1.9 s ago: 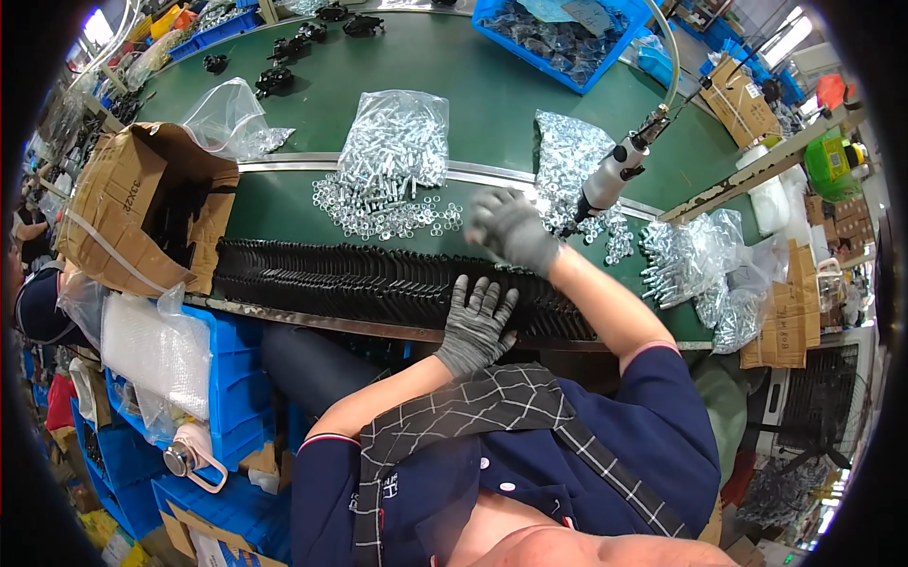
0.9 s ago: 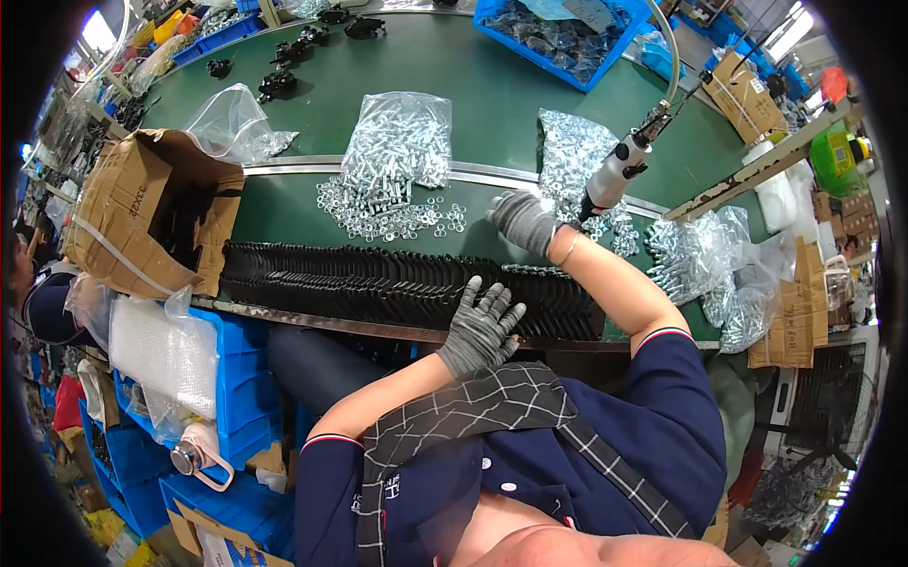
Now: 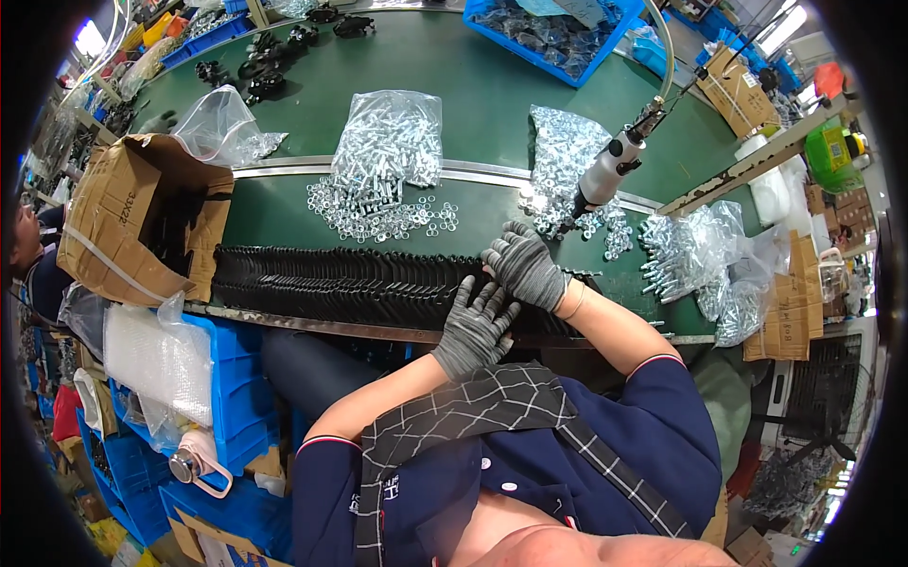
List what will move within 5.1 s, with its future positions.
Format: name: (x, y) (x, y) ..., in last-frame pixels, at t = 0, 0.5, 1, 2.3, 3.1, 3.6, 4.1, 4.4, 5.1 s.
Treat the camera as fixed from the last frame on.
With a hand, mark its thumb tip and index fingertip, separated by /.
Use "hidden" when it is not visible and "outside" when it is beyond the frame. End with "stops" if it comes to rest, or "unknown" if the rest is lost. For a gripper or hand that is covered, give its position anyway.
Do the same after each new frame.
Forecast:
silver bolt: hidden hidden hidden hidden hidden hidden hidden (442, 199) (461, 222)
left hand: (508, 337)/(515, 303) (506, 339)/(514, 305) (508, 339)/(517, 304) (517, 337)/(520, 298) (536, 320)/(537, 287) (514, 327)/(518, 297) (513, 334)/(520, 303) stops
right hand: (488, 270)/(489, 257) (483, 273)/(487, 251) (484, 271)/(487, 249) (505, 271)/(512, 261) (522, 264)/(529, 255) (514, 274)/(518, 261) (411, 196)/(400, 190) (440, 199)/(438, 194) (475, 219)/(474, 214)

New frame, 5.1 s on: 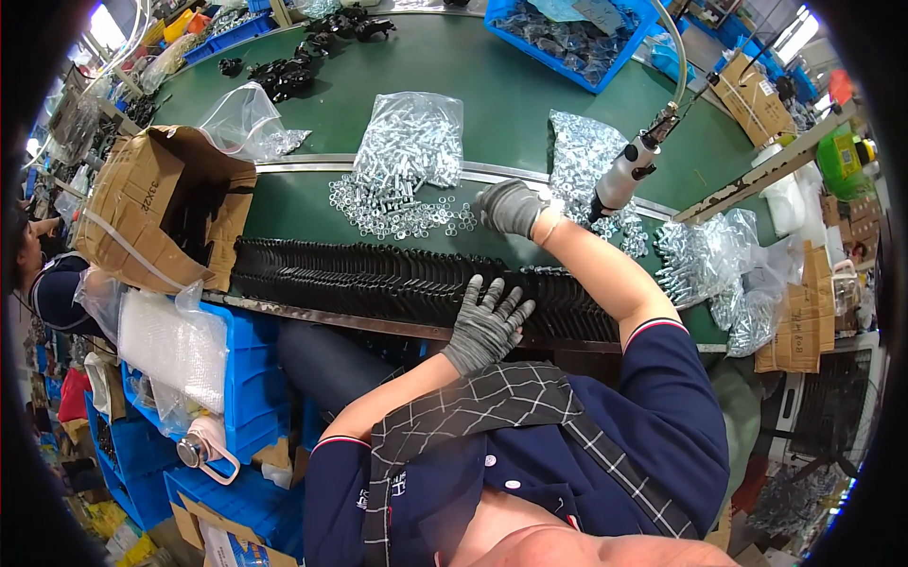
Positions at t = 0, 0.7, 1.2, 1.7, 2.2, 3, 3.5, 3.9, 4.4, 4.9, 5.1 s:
silver bolt: (478, 218) (508, 252) (536, 249) (525, 238) hidden hidden hidden hidden hidden hidden hidden
left hand: (518, 328)/(528, 302) (519, 325)/(529, 298) (531, 309)/(538, 285) (528, 306)/(535, 282) (520, 316)/(527, 291) (510, 332)/(515, 302) (526, 424)/(535, 399) (495, 423)/(505, 393) (501, 423)/(510, 395) (435, 377)/(432, 342) (502, 353)/(511, 317)
right hand: (492, 216)/(492, 211) (516, 249)/(512, 244) (540, 245)/(525, 250) (527, 235)/(509, 237) (465, 237)/(459, 234) (497, 270)/(492, 256) (518, 347)/(525, 341) (476, 344)/(484, 331) (478, 351)/(488, 339) (385, 305)/(393, 286) (436, 233)/(442, 220)

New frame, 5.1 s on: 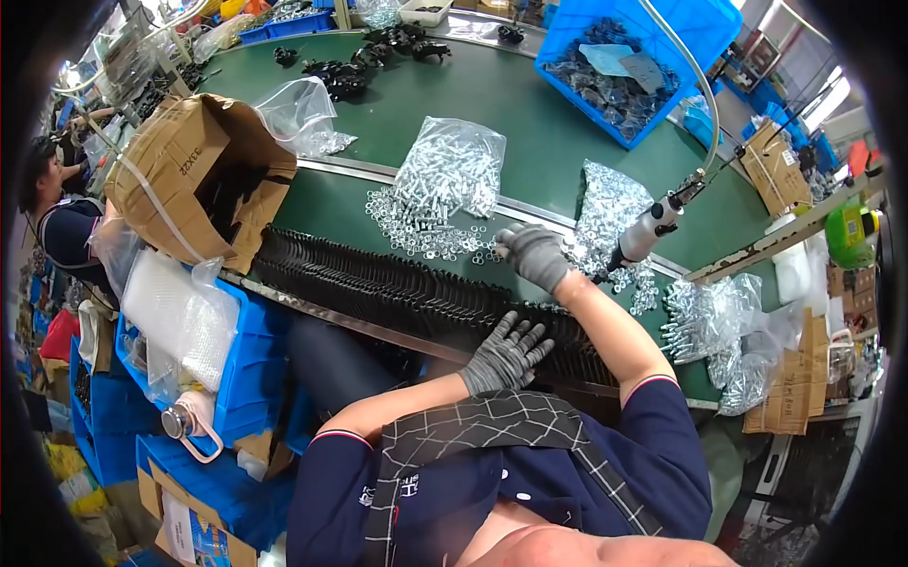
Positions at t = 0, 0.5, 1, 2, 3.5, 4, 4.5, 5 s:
silver bolt: hidden hidden (517, 251) (527, 288) hidden hidden hidden hidden
left hand: (529, 371)/(543, 340) (532, 364)/(543, 334) (527, 363)/(531, 327) (534, 361)/(539, 323) (506, 340)/(504, 299) unknown
right hand: (493, 252)/(500, 242) (464, 230)/(469, 221) (521, 252)/(519, 251) (530, 298)/(531, 287) (480, 211)/(479, 206) (526, 235)/(526, 234) (534, 255)/(530, 253) (545, 257)/(545, 254)

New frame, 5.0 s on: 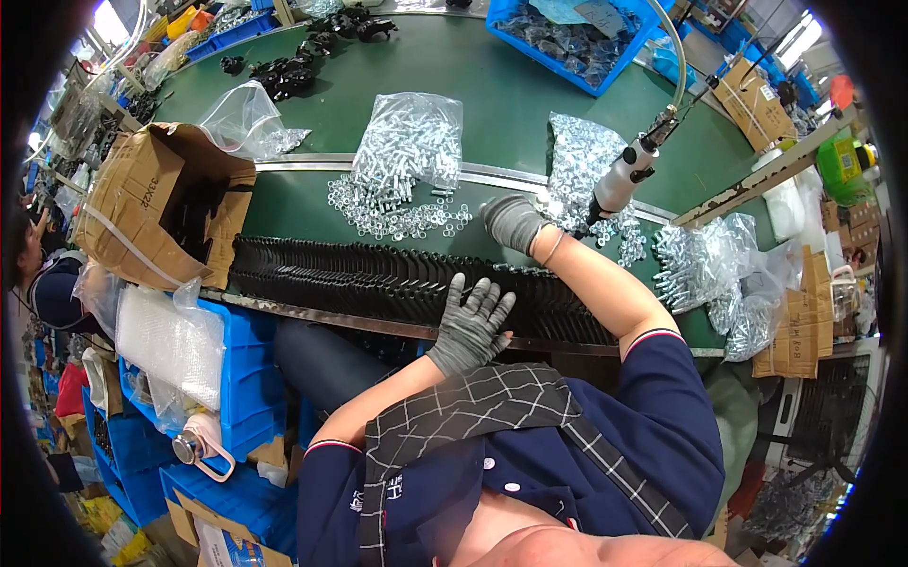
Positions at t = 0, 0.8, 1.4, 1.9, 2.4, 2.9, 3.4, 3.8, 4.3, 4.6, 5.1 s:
silver bolt: (484, 211) (480, 260) hidden hidden hidden hidden hidden hidden hidden hidden hidden
silver bolt: hidden hidden hidden hidden hidden hidden hidden hidden (464, 216) (475, 212) (468, 259)
left hand: (508, 335)/(508, 294) (496, 328)/(502, 292) (495, 329)/(502, 293) (495, 332)/(499, 296) (494, 333)/(498, 297) (493, 334)/(498, 297) (490, 336)/(497, 296) (496, 342)/(504, 302) (482, 334)/(477, 294) stops
right hand: (492, 222)/(492, 219) (486, 265)/(490, 259) (480, 268)/(486, 257) (479, 267)/(483, 250) (477, 270)/(481, 248) (477, 269)/(481, 248) (466, 256)/(473, 239) (428, 188)/(421, 180) (466, 219)/(467, 213) (479, 220)/(482, 215) (471, 265)/(470, 255)

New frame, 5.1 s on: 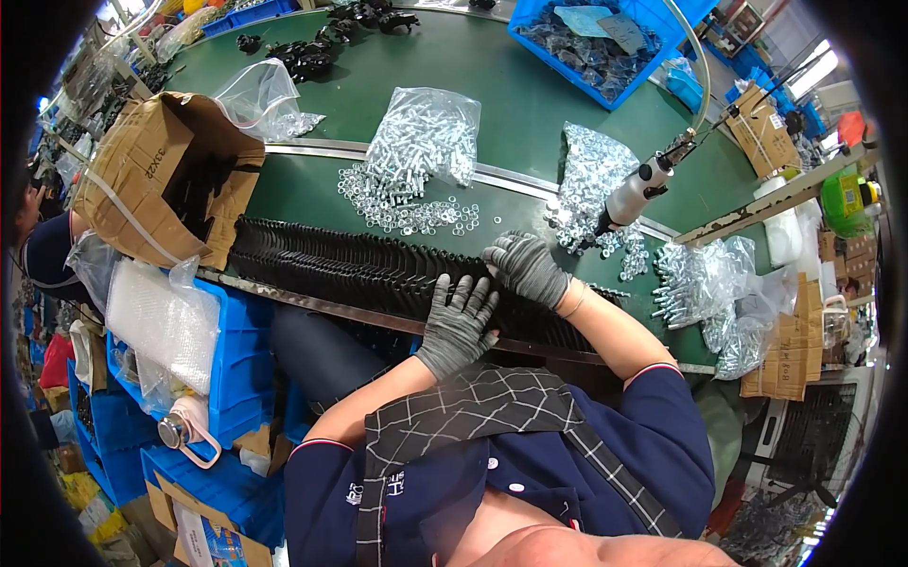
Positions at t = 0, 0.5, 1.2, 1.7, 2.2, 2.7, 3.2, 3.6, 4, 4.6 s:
silver bolt: hidden hidden hidden hidden hidden (497, 220) (483, 243) (474, 262) hidden hidden
right hand: (490, 267)/(489, 257) (481, 268)/(486, 254) (479, 270)/(486, 251) (459, 255)/(469, 240) (421, 210)/(418, 198) (502, 221)/(498, 219) (489, 246)/(486, 242) (479, 271)/(480, 261) (476, 267)/(481, 253) (474, 270)/(479, 250)

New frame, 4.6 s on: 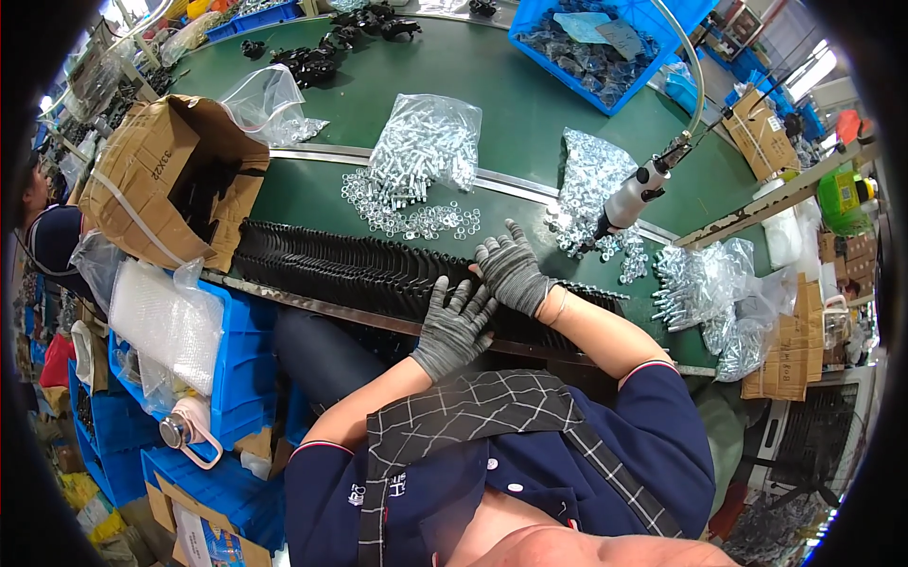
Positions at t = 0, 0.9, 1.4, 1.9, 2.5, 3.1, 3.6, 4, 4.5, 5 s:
silver bolt: hidden hidden (472, 227) (470, 228) (469, 263) hidden hidden hidden hidden hidden
right hand: (476, 270)/(481, 250) (429, 196)/(422, 189) (476, 230)/(479, 225) (483, 237)/(480, 231) (472, 272)/(472, 260) (463, 269)/(468, 250) (464, 271)/(466, 248) (460, 267)/(466, 249) (423, 201)/(416, 194) (427, 204)/(421, 194)

